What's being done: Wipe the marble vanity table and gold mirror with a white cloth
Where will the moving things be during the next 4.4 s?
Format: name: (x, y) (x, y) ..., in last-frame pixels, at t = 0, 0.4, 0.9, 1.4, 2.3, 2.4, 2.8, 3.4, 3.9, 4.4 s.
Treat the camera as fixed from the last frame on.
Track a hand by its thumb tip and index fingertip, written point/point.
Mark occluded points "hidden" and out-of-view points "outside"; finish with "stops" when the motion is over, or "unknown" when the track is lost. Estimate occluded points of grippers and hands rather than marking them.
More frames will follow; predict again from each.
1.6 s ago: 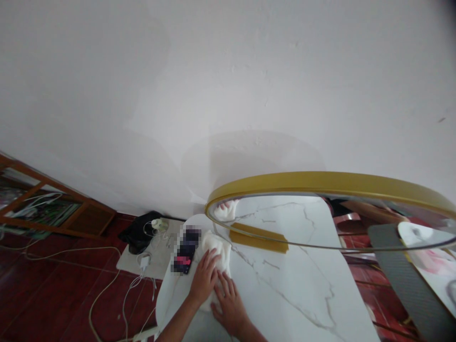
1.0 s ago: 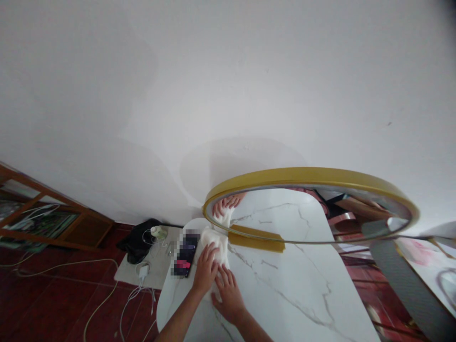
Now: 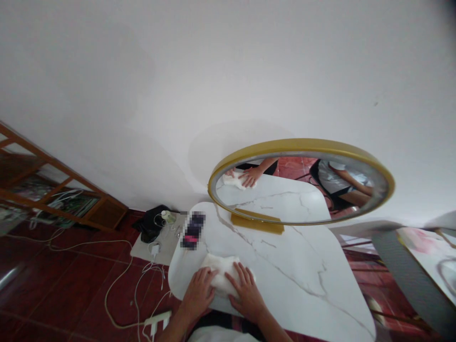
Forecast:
white cloth: (223, 274) (216, 271) (236, 279) (225, 272) (226, 278) (225, 277) (223, 274) (210, 282) (250, 295) (214, 285)
left hand: (213, 290)/(219, 272) (197, 287)/(203, 271) (212, 292)/(225, 280) (199, 281)/(196, 273) (210, 274)/(204, 265) (208, 267)/(203, 256) (203, 242)/(199, 233) (197, 289)/(199, 273) (242, 308)/(245, 285) (199, 291)/(204, 274)
right hand: (233, 299)/(227, 274) (219, 294)/(211, 274) (247, 303)/(238, 283) (232, 296)/(226, 272) (241, 305)/(223, 283) (240, 304)/(223, 281) (234, 298)/(222, 276) (213, 307)/(206, 285) (262, 321)/(252, 298) (220, 307)/(212, 286)

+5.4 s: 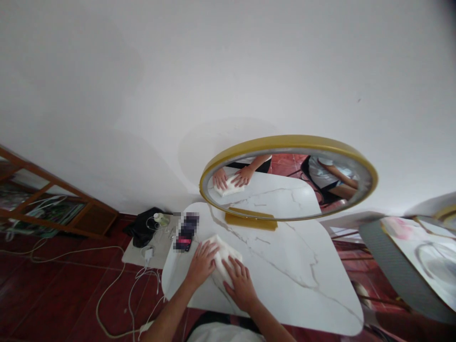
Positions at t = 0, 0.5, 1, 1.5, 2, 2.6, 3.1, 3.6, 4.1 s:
white cloth: (223, 259) (214, 229) (213, 242) (214, 230) (219, 251) (258, 272) (253, 244) (261, 295) (267, 249)
left hand: (212, 260)/(220, 248) (212, 226)/(215, 215) (211, 240)/(216, 227) (213, 230)/(217, 218) (215, 245)/(218, 233) (245, 285)/(248, 267) (241, 250)/(242, 238) (248, 314)/(250, 293) (258, 256)/(257, 246)
right hand: (227, 282)/(224, 261) (208, 255)/(211, 235) (210, 275)/(212, 251) (209, 260)/(211, 240) (226, 278)/(223, 253) (271, 295)/(261, 273) (263, 258)/(255, 240) (278, 325)/(267, 295) (279, 262)/(270, 245)

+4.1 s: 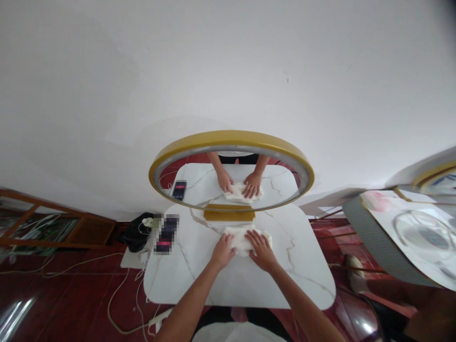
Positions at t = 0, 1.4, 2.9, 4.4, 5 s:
white cloth: (244, 240) (221, 283) (247, 279) (277, 215) (286, 222)
left hand: (234, 249)/(234, 238) (205, 301)/(207, 281) (236, 296)/(235, 273) (269, 219)/(272, 208) (277, 229)/(282, 217)
right hand: (255, 251)/(246, 236) (232, 304)/(221, 280) (258, 298)/(251, 275) (283, 219)/(280, 207) (293, 230)/(289, 217)

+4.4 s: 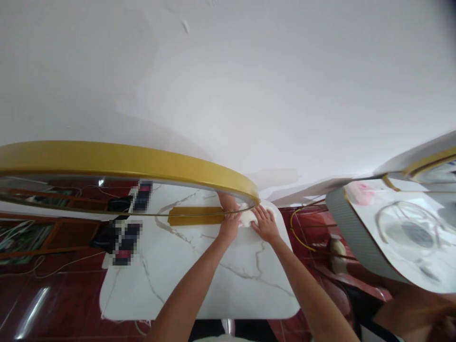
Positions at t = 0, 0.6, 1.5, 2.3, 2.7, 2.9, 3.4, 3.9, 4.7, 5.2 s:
white cloth: (249, 217) (256, 225) (249, 294) (190, 286) (189, 253) (189, 245) (185, 299) (193, 256) (205, 298) (213, 262)
left hand: (239, 221)/(243, 208) (247, 233)/(252, 220) (232, 310)/(242, 296) (174, 302)/(180, 287) (175, 259)/(182, 246) (176, 251)/(184, 238) (169, 320)/(176, 298) (181, 271)/(187, 254) (190, 324)/(198, 296) (199, 277)/(206, 259)
right hand: (255, 220)/(252, 207) (263, 233)/(259, 219) (256, 313)/(252, 291) (197, 300)/(191, 281) (197, 259)/(190, 243) (199, 252)/(191, 235) (197, 315)/(192, 293) (206, 270)/(195, 251) (219, 316)/(209, 292) (225, 275)/(216, 256)

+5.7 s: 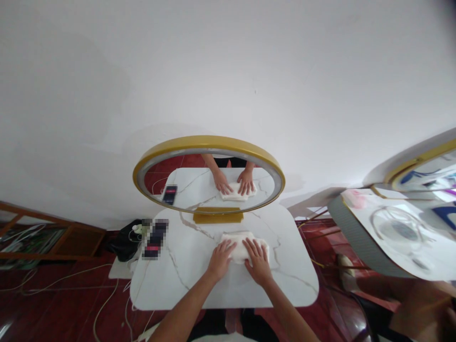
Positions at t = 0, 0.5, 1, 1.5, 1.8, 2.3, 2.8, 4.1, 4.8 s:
white cloth: (242, 247) (259, 280) (262, 235) (264, 217) (269, 216) (277, 225) (288, 272) (272, 228) (246, 277)
left hand: (228, 258)/(236, 243) (249, 302)/(254, 278) (252, 245)/(258, 232) (255, 223)/(259, 211) (258, 219)/(263, 208) (265, 232)/(271, 220) (272, 284)/(281, 271) (262, 235)/(267, 223) (229, 295)/(238, 276)
right hand: (251, 259)/(245, 241) (270, 299)/(263, 276) (272, 245)/(268, 230) (271, 222)/(268, 209) (274, 220)/(271, 207) (284, 233)/(280, 218) (296, 290)/(292, 268) (280, 238)/(278, 223) (254, 293)/(249, 272)

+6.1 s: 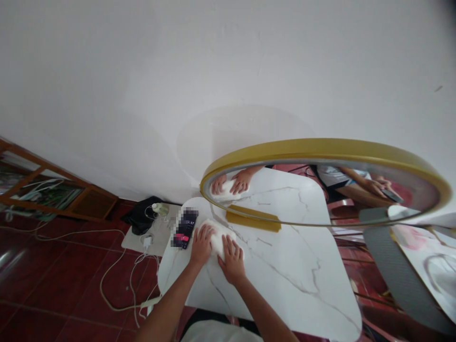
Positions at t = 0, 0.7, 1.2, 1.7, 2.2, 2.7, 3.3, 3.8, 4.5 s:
white cloth: (218, 239) (220, 230) (224, 284) (229, 241) (238, 273) (250, 265) (260, 271) (283, 298) (283, 280)
left hand: (208, 240)/(214, 231) (212, 226)/(218, 218) (205, 297)/(217, 277) (213, 251)/(221, 236) (226, 289)/(231, 269) (238, 275)/(242, 259) (246, 282)/(251, 265) (257, 295)/(270, 281) (232, 237)/(237, 224)
right hand: (220, 254)/(225, 238) (221, 248)/(226, 230) (241, 311)/(234, 280) (241, 258)/(232, 237) (252, 297)/(243, 272) (263, 285)/(256, 263) (274, 293)/(267, 267) (273, 317)/(271, 286) (270, 273)/(273, 257)

